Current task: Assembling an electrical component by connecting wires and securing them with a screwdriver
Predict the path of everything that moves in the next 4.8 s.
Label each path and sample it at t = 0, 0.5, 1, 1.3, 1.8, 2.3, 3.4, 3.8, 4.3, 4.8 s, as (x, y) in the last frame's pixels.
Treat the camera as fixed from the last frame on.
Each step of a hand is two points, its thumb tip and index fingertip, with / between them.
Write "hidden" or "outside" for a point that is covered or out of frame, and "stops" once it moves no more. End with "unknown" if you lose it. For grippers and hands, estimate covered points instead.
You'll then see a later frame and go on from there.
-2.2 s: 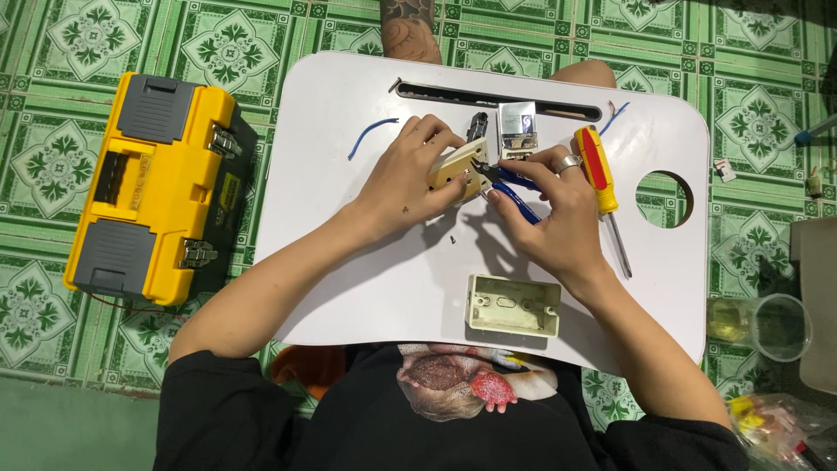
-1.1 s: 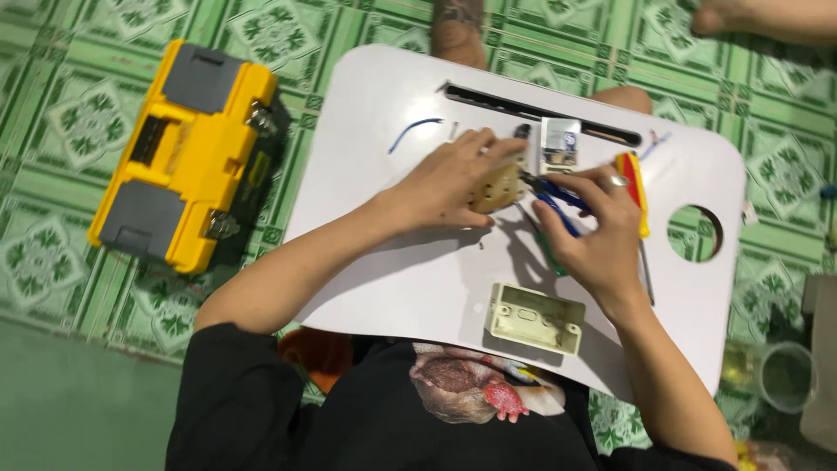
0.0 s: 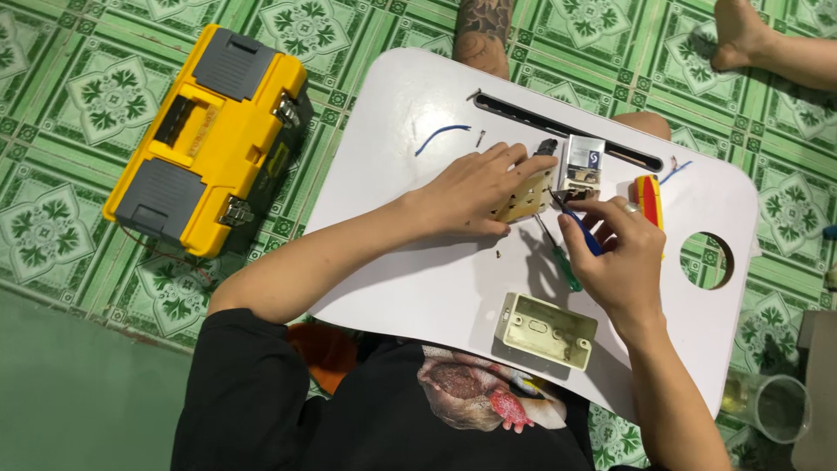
cream socket faceplate with wires: (526, 196) (525, 197) (526, 198) (526, 197) (536, 170) (538, 155) (546, 160) (562, 179) (561, 228) (560, 178)
blue-handled wire cutters: (577, 222) (575, 217) (567, 221) (582, 225) (570, 242) (555, 244) (570, 255) stops
left hand: (502, 227)/(555, 160) (501, 227)/(546, 164) (504, 228)/(545, 169) (498, 220)/(545, 166) (517, 206)/(552, 125) (536, 152)/(537, 142) (533, 143)/(556, 145) (548, 227)/(570, 181) (551, 257)/(583, 214) (539, 170)/(560, 157)
right hand: (562, 214)/(572, 205) (559, 217)/(572, 201) (552, 223)/(564, 208) (560, 222)/(575, 209) (556, 247)/(561, 227) (545, 264)/(552, 228) (514, 264)/(516, 267) (515, 267)/(519, 266) (526, 272)/(519, 270) (582, 241)/(576, 242)

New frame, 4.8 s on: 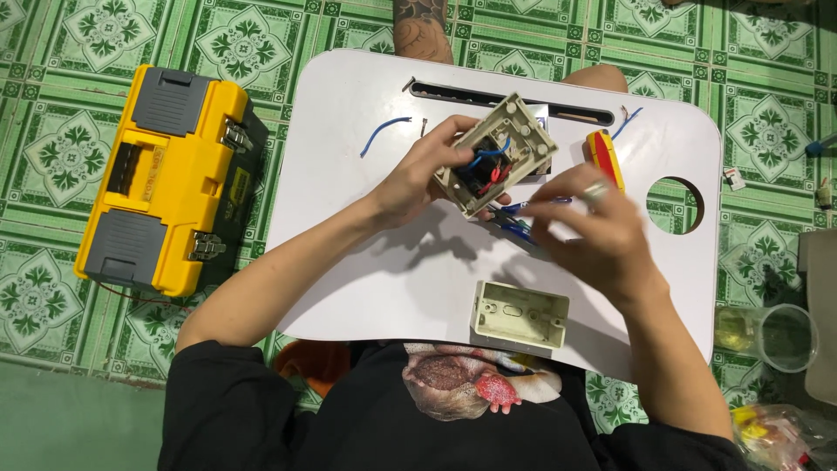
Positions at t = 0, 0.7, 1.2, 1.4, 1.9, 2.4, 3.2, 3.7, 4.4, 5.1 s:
cream socket faceplate with wires: (494, 154) (508, 195) (504, 188) (504, 189) (503, 182) (504, 184) (500, 180) (504, 185) (502, 188) (498, 189)
left hand: (468, 152)/(492, 133) (500, 215)/(523, 179) (499, 210)/(521, 178) (502, 209)/(520, 177) (502, 206)/(519, 177) (499, 203)/(516, 179) (496, 199)/(513, 177) (504, 199)/(522, 170) (489, 188)/(510, 164) (484, 183)/(498, 164)
right hand: (531, 213)/(523, 216) (534, 206)/(526, 203) (525, 198)/(524, 186) (522, 199)/(524, 185) (530, 198)/(532, 176) (528, 198)/(530, 178) (524, 193)/(529, 173) (524, 195)/(527, 175) (527, 213)/(544, 211) (536, 238)/(547, 248)

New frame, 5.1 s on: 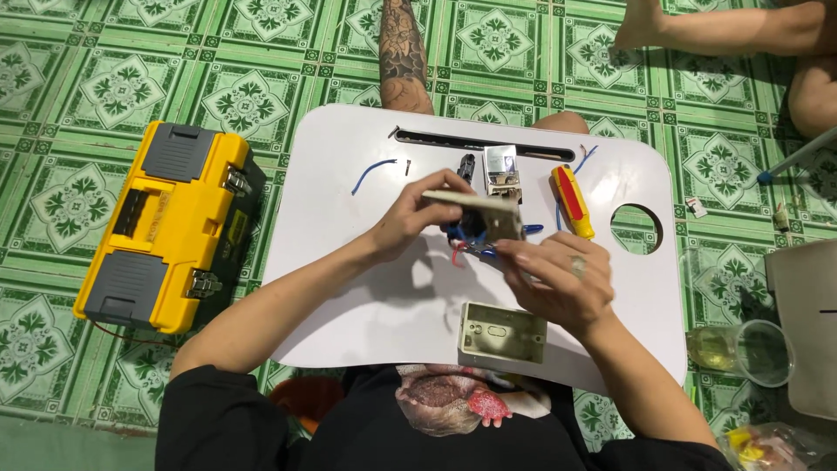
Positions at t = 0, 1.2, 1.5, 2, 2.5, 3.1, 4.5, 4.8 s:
cream socket faceplate with wires: (473, 215) (470, 208) (472, 209) (470, 207) (478, 214) (496, 213) (495, 225) (488, 233)
left hand: (460, 209)/(473, 193) (463, 209)/(461, 167) (464, 214)/(462, 174) (462, 211)/(459, 170) (459, 219)/(454, 170) (477, 234)/(486, 211) (484, 243)/(481, 224) (472, 244)/(464, 229)
right hand: (506, 252)/(514, 258) (511, 238)/(503, 237) (521, 232)/(503, 238) (518, 235)/(506, 235) (529, 222)/(522, 229) (535, 231)/(525, 230) (506, 243)/(513, 229) (512, 267)/(501, 264)

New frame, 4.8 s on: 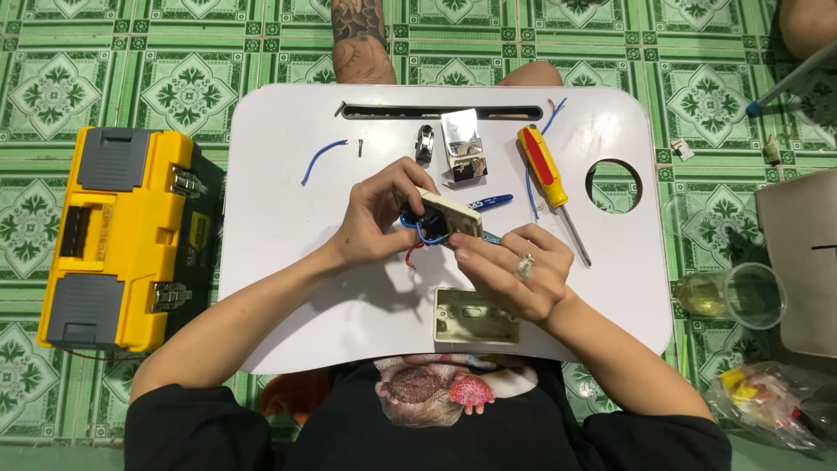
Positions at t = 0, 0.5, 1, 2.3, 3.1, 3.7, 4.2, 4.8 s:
cream socket faceplate with wires: (442, 218) (447, 208) (455, 210) (451, 195) (449, 195) (461, 211) (462, 212) (456, 206)
left hand: (430, 231)/(419, 215) (431, 223)/(434, 212) (446, 226)/(447, 213) (438, 210)/(433, 198) (441, 211)/(437, 202) (449, 234)/(450, 225) (445, 232)/(445, 222) (445, 223)/(440, 216)
right hand: (470, 254)/(456, 254) (463, 231)/(457, 238) (467, 216)/(457, 215) (475, 218)/(452, 212) (472, 228)/(453, 225) (476, 220)/(453, 210) (484, 224)/(454, 216) (473, 223)/(460, 209)

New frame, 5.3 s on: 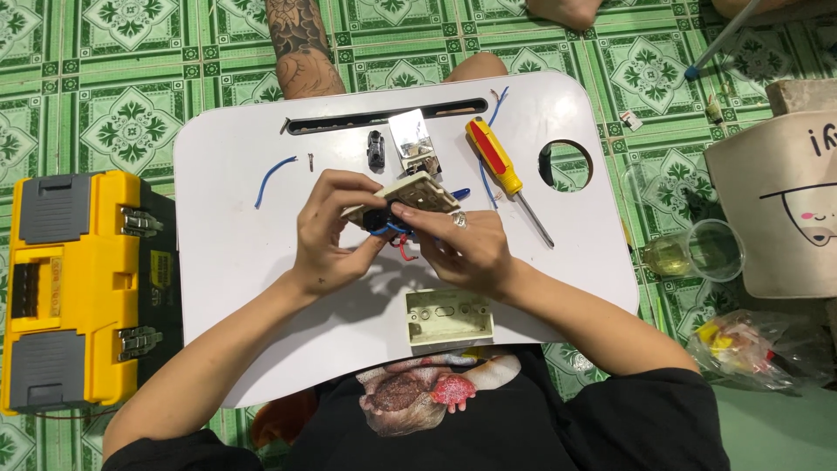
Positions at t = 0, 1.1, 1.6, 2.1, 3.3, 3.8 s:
cream socket faceplate with wires: (404, 204) (393, 201) (387, 196) (397, 195) (392, 193) (380, 185)
small green-handled screwdriver: hidden (432, 231) (432, 231) (432, 231) (422, 236) (414, 235)
left hand: (392, 221)/(381, 201) (389, 227)/(362, 169) (381, 222)/(354, 181) (380, 220)/(374, 205) (378, 217)/(372, 204) (365, 215)/(357, 197)
right hand: (419, 224)/(403, 218) (415, 236)/(405, 208) (499, 146)/(491, 139) (448, 194)/(449, 180) (442, 254)/(437, 245) (440, 249)/(435, 249)

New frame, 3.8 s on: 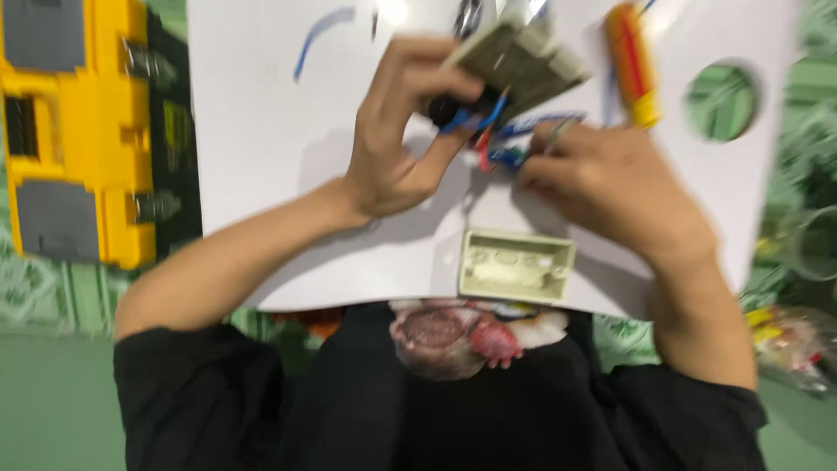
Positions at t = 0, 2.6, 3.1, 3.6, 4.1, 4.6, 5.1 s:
cream socket faceplate with wires: (507, 75) hidden hidden (502, 125) (500, 122) (506, 115) (503, 111)
small green-handled screwdriver: (513, 157) hidden (624, 132) (566, 126) (586, 137) (618, 145) (614, 138)

